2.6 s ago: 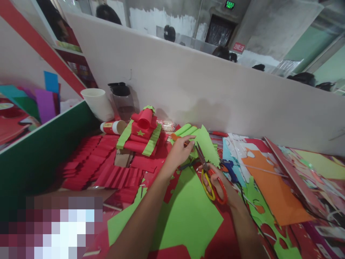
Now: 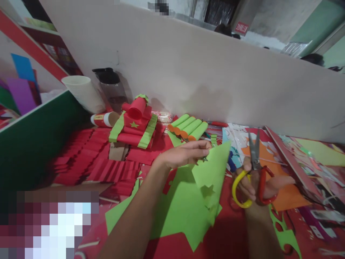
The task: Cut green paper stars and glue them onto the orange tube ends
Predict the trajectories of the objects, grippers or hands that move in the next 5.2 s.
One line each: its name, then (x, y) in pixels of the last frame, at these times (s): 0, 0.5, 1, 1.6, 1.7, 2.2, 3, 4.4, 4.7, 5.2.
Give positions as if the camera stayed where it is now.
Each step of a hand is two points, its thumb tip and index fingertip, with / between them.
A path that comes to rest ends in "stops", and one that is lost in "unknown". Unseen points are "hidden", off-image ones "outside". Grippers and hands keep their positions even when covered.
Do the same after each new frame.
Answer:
red and yellow handled scissors: (256, 171) (245, 161) (220, 177) (214, 178) (213, 177) (210, 172) (208, 170) (204, 165) stops
green paper sheet with star cutouts: (211, 175) (208, 186) (207, 180) (202, 179) (201, 179) (199, 174) (198, 170) (204, 170) stops
left hand: (210, 151)/(206, 154) (195, 153)/(190, 156) (197, 148)/(195, 152) (194, 147)/(194, 149) (194, 146)/(193, 148) (190, 147)/(191, 148) (189, 148)/(190, 146) (192, 146)/(191, 144) stops
right hand: (286, 175)/(240, 168) (272, 163)/(229, 155) (230, 176)/(211, 178) (213, 179)/(205, 178) (212, 178)/(203, 176) (209, 173)/(202, 174) (208, 168)/(201, 173) (203, 165)/(197, 167) (202, 163)/(197, 166) unknown

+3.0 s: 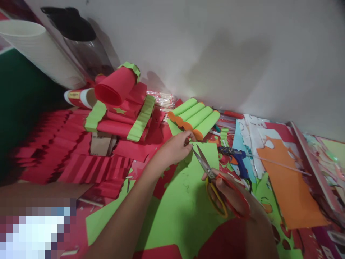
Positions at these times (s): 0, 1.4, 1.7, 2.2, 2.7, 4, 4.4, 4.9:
red and yellow handled scissors: (214, 178) (210, 174) (210, 174) (210, 173) stops
green paper sheet with star cutouts: (202, 176) (209, 179) (210, 180) (211, 179) (211, 179) stops
right hand: (215, 179)/(205, 178) (211, 178)/(201, 171) (210, 176)/(201, 172) unknown

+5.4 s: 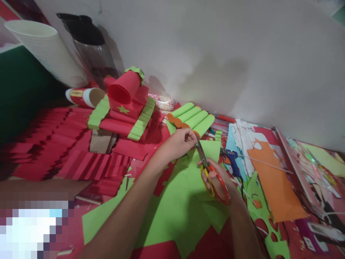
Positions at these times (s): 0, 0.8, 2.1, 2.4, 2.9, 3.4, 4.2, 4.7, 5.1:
red and yellow handled scissors: (207, 168) (207, 167) (210, 170) (208, 171) (204, 172) (207, 175) stops
green paper sheet with star cutouts: (208, 173) (208, 170) (217, 158) stops
right hand: (207, 170)/(198, 164) (209, 170)/(197, 162) (209, 173)/(199, 162) (208, 174)/(197, 163) (210, 175)/(195, 164) (217, 178)/(196, 168) (221, 177)/(196, 168) unknown

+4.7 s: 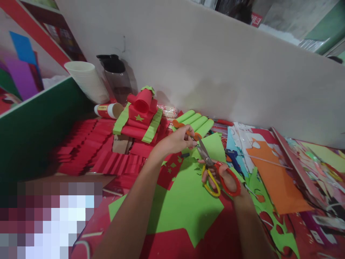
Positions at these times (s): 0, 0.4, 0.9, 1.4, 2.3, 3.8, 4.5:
left hand: (197, 143)/(194, 138) (198, 143)/(194, 139) (198, 143)/(196, 139) (198, 144)/(196, 139) (198, 143)/(197, 145) (198, 139)/(198, 137) (202, 140)/(200, 138)

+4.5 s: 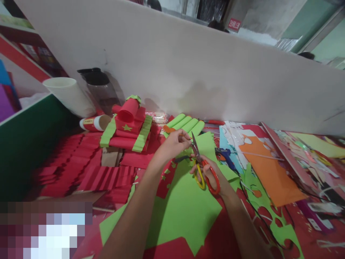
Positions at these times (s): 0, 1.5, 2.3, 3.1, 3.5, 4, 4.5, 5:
red and yellow handled scissors: (201, 163) (201, 164) (200, 163) (206, 162) (220, 157) (267, 157) (256, 152) (231, 162)
green paper sheet with star cutouts: (209, 151) (212, 156) (211, 149) (214, 156) (203, 155) (214, 148) (212, 199) (207, 199)
left hand: (192, 143)/(190, 141) (193, 144)/(191, 146) (193, 141)/(192, 146) (189, 144)/(186, 149) (194, 153)/(192, 156) (200, 148)/(194, 149) (199, 178)/(197, 176) (197, 174)/(199, 175)
right hand: (205, 165)/(191, 157) (202, 163)/(192, 158) (200, 163)/(192, 160) (203, 160)/(198, 160) (220, 157)/(210, 153) (281, 158)/(249, 148) (261, 153)/(241, 153) (227, 162)/(225, 157)

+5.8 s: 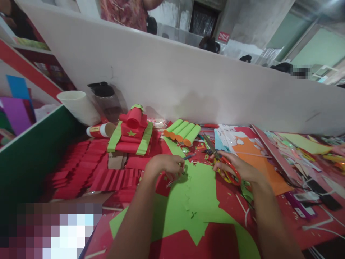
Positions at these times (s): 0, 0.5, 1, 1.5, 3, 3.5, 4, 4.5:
red and yellow handled scissors: (221, 160) (202, 153) (195, 156) (204, 154) (199, 158) stops
small green paper star: (183, 168) (184, 158) (181, 149) (190, 156) (188, 139) (190, 142) stops
left hand: (182, 177)/(183, 174) (188, 157)/(185, 159) (182, 147)/(181, 149) (191, 154)/(189, 155) (188, 138)/(186, 142) (189, 142)/(189, 144) stops
right hand: (215, 169)/(210, 159) (199, 157)/(195, 151) (187, 163)/(189, 155) (194, 158)/(198, 151) (194, 162)/(193, 156) (195, 162)/(194, 159) stops

